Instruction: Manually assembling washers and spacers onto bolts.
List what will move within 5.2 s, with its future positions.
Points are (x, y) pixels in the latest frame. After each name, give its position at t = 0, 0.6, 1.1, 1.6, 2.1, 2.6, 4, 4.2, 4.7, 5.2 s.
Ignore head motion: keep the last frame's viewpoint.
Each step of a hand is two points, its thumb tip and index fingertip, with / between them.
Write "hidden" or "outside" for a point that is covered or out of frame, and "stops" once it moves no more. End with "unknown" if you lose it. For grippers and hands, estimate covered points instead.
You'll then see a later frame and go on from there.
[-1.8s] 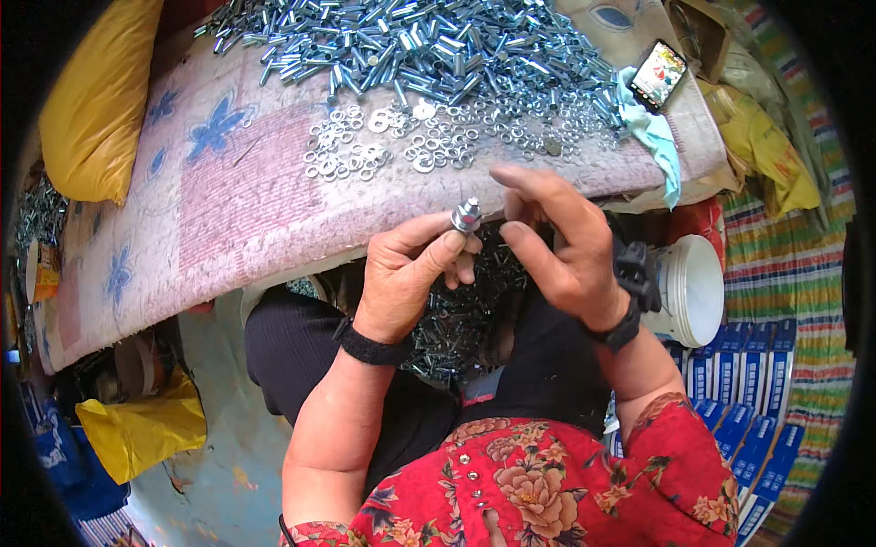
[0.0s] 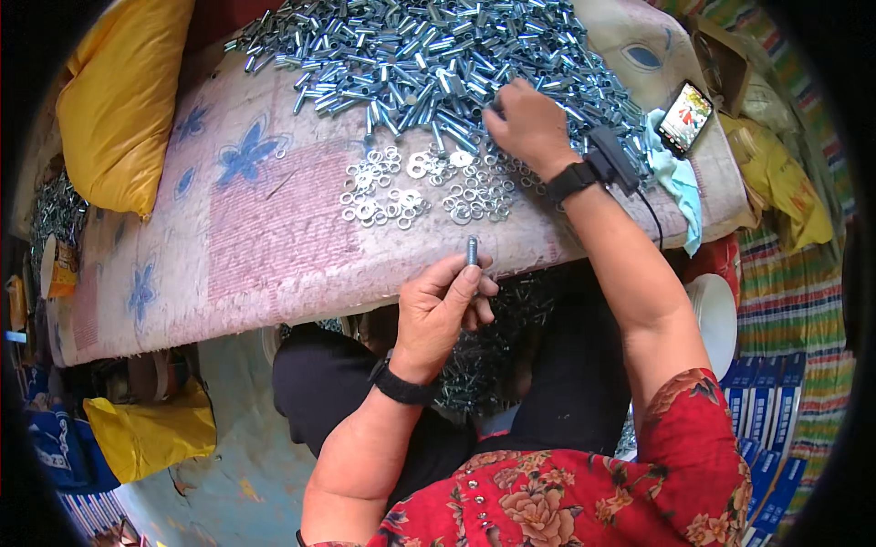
steel bolt: (472, 254) (496, 271) (511, 284) (484, 291) (436, 261) hidden (508, 242) (501, 249) (486, 266) (488, 262)
steel spacer sleeve: hidden (542, 227) (541, 270) (507, 285) (434, 272) hidden hidden hidden hidden hidden
left hand: (471, 271)/(485, 263) (498, 288)/(504, 272) (505, 301)/(509, 279) (493, 318)/(487, 264) (436, 287)/(440, 265) unknown
right hand: (488, 111)/(504, 106) (561, 229)/(547, 204) (546, 275)/(542, 261) (482, 297)/(498, 284) (466, 215)/(471, 207) (490, 193)/(491, 190) (520, 227)/(506, 216) (497, 271)/(477, 253) (569, 173)/(559, 155) (545, 160)/(544, 147)

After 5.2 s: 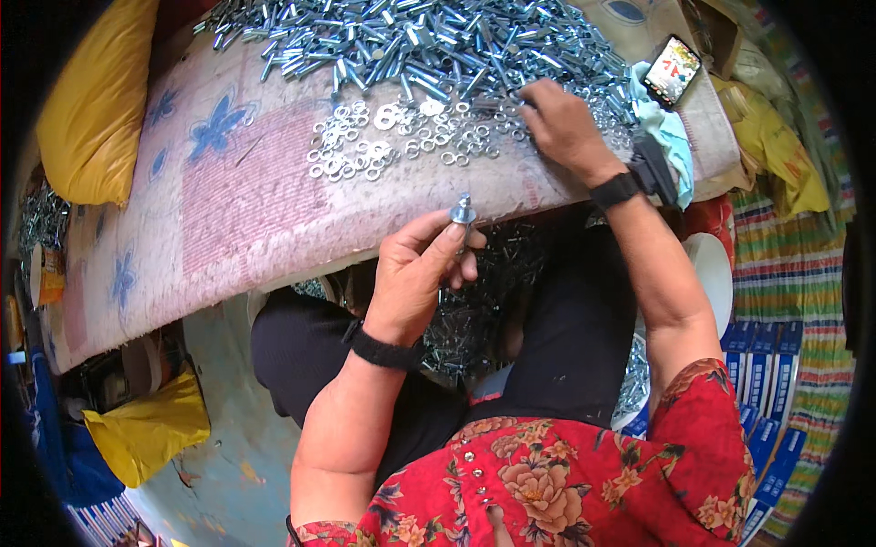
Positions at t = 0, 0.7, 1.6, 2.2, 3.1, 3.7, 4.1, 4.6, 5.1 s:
steel bolt: (463, 212) (479, 241) (473, 245) hidden hidden hidden hidden hidden hidden
steel washers: (463, 215) (480, 239) (470, 247) hidden hidden hidden hidden hidden hidden
steel bolt: hidden hidden hidden hidden (460, 229) (451, 232) (426, 220) (413, 216) (410, 214)
steel spacer sleeve: hidden hidden hidden hidden (496, 143) (454, 225) (423, 229) (413, 226) (411, 222)
left hand: (452, 228)/(468, 222) (477, 252)/(490, 241) (468, 262)/(478, 251) (465, 251)/(465, 224) (458, 248)/(470, 233) (453, 256)/(462, 234) (424, 244)/(434, 220) (410, 237)/(427, 219) (408, 233)/(424, 217)
right hand: (522, 108)/(520, 95) (493, 231)/(474, 197) (487, 251)/(484, 230) (459, 91)/(476, 92) (516, 143)/(499, 133) (439, 200)/(448, 184) (392, 122)/(390, 110) (427, 148)/(424, 139) (411, 147)/(418, 145)

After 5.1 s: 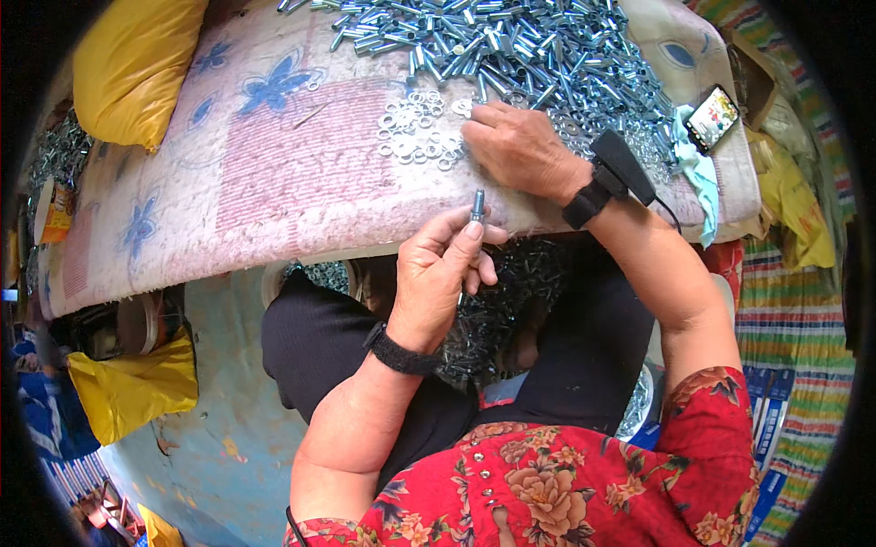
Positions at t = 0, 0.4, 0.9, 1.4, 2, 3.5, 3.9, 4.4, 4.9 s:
steel bolt: (476, 209) (513, 229) (556, 231) (538, 223) (536, 225) (543, 247) (512, 206) (533, 271) hidden
steel spacer sleeve: (476, 217) (512, 233) hidden hidden hidden hidden hidden hidden hidden
steel washers: hidden (522, 213) (561, 232) (535, 228) (536, 229) (540, 248) (511, 210) hidden hidden
small hex nut: hidden hidden hidden hidden hidden (547, 244) (514, 201) (539, 268) hidden
left hand: (474, 227)/(487, 214) (510, 247)/(513, 223) (555, 248)/(559, 227) (533, 243)/(539, 228) (529, 244)/(538, 233) (537, 261)/(540, 242) (514, 234)/(522, 226) (532, 287)/(533, 270) (525, 268)/(523, 237)
right hand: (478, 146)/(486, 145) (537, 207)/(524, 206) (578, 228)/(566, 217) (598, 117)/(594, 96) (623, 180)/(607, 168) (552, 233)/(570, 233) (495, 467)/(455, 412) (543, 272)/(554, 263) (481, 89)/(498, 94)

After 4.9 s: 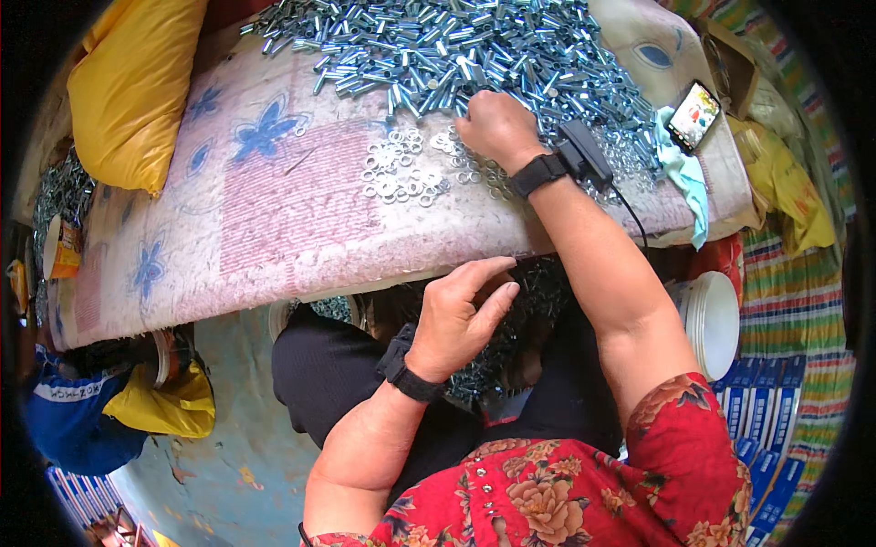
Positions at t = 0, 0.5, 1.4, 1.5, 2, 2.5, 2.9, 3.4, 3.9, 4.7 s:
steel bolt: hidden (465, 256) (469, 254) (471, 254) (474, 258) (445, 254) (429, 249) (430, 248) (432, 246) (489, 254)
steel spacer sleeve: hidden hidden (499, 178) (500, 191) (483, 249) (442, 263) (429, 261) (429, 259) (432, 256) (485, 261)
steel washers: hidden hidden hidden hidden hidden hidden (437, 176) (458, 166) (454, 162) (503, 234)
left hand: (509, 292)/(505, 262) (461, 254)/(478, 251) (469, 269)/(483, 253) (471, 269)/(483, 252) (471, 272)/(474, 250) (447, 281)/(446, 252) (430, 274)/(438, 254) (431, 272)/(438, 253) (434, 269)/(440, 252) (488, 274)/(487, 245)
right hand: (457, 120)/(475, 123) (485, 256)/(501, 248) (511, 182)/(497, 151) (512, 195)/(497, 162) (494, 240)/(484, 229) (453, 216)/(450, 200) (445, 179)/(437, 164) (464, 166)/(460, 161) (463, 161)/(461, 161) (516, 230)/(504, 218)

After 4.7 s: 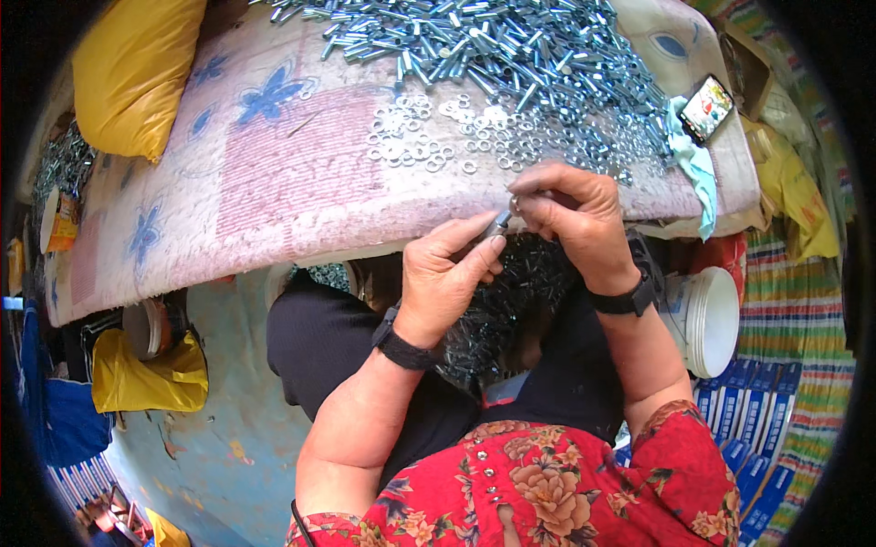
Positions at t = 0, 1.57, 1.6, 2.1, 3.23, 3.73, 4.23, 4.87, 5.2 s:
steel bolt: (498, 224) (533, 228) (532, 227) (530, 238) (537, 276) hidden hidden hidden hidden
steel washers: (515, 204) (532, 229) (530, 228) (527, 238) hidden hidden hidden hidden hidden
steel spacer sleeve: hidden hidden hidden hidden hidden hidden hidden (614, 164) (575, 209)
left hand: (497, 245)/(496, 215) (528, 243)/(532, 231) (529, 244)/(532, 231) (524, 255)/(523, 242) (527, 279)/(527, 249) (509, 249)/(515, 227) (522, 264)/(527, 258) (523, 260)/(529, 251) (524, 259)/(530, 245)
right hand: (528, 200)/(517, 187) (566, 225)/(560, 202) (563, 228)/(557, 205) (543, 238)/(562, 225) (561, 180)/(563, 179) (547, 94)/(550, 85) (623, 166)/(624, 162) (635, 144)/(624, 127) (596, 207)/(579, 189)

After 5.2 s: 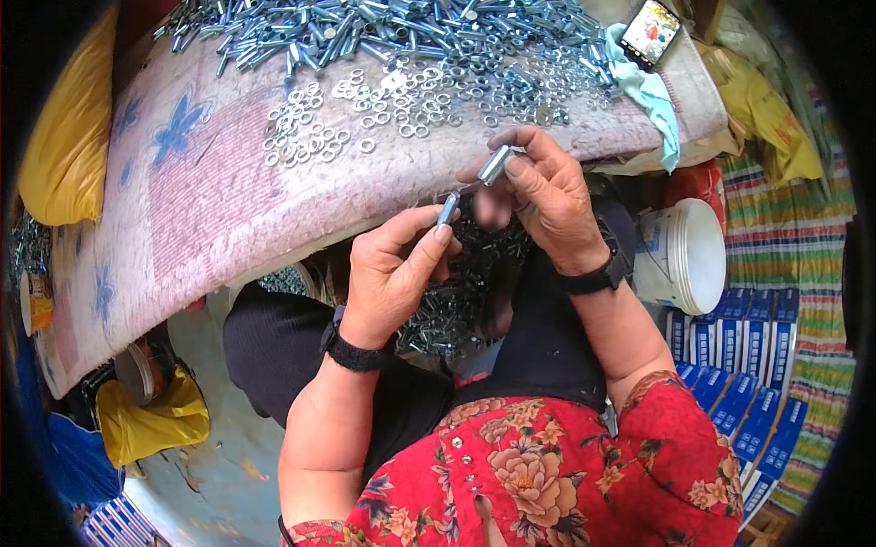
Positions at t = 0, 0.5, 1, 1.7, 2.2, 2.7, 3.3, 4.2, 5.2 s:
steel bolt: (448, 211) (428, 220) (358, 205) (326, 210) (336, 204) (424, 194) (455, 194) (461, 192) (416, 192)
steel spacer sleeve: (494, 165) (437, 206) (358, 215) (330, 222) (340, 215) hidden hidden hidden hidden
steel washers: hidden hidden hidden hidden (299, 118) (415, 194) (455, 198) (461, 194) (414, 197)
small hex nut: hidden hidden hidden hidden hidden hidden hidden (469, 174) (419, 186)
left hand: (447, 233)/(454, 215) (429, 237)/(426, 205) (373, 234)/(365, 196) (343, 233)/(339, 201) (349, 225)/(350, 195) (427, 221)/(417, 188) (458, 219)/(464, 195) (457, 215)/(461, 190) (413, 223)/(423, 197)
right hand: (517, 157)/(496, 142) (445, 201)/(459, 194) (347, 138)/(354, 131) (312, 155)/(312, 146) (306, 119)/(309, 128) (406, 167)/(385, 159) (514, 177)/(504, 154) (482, 184)/(473, 164) (438, 285)/(414, 241)

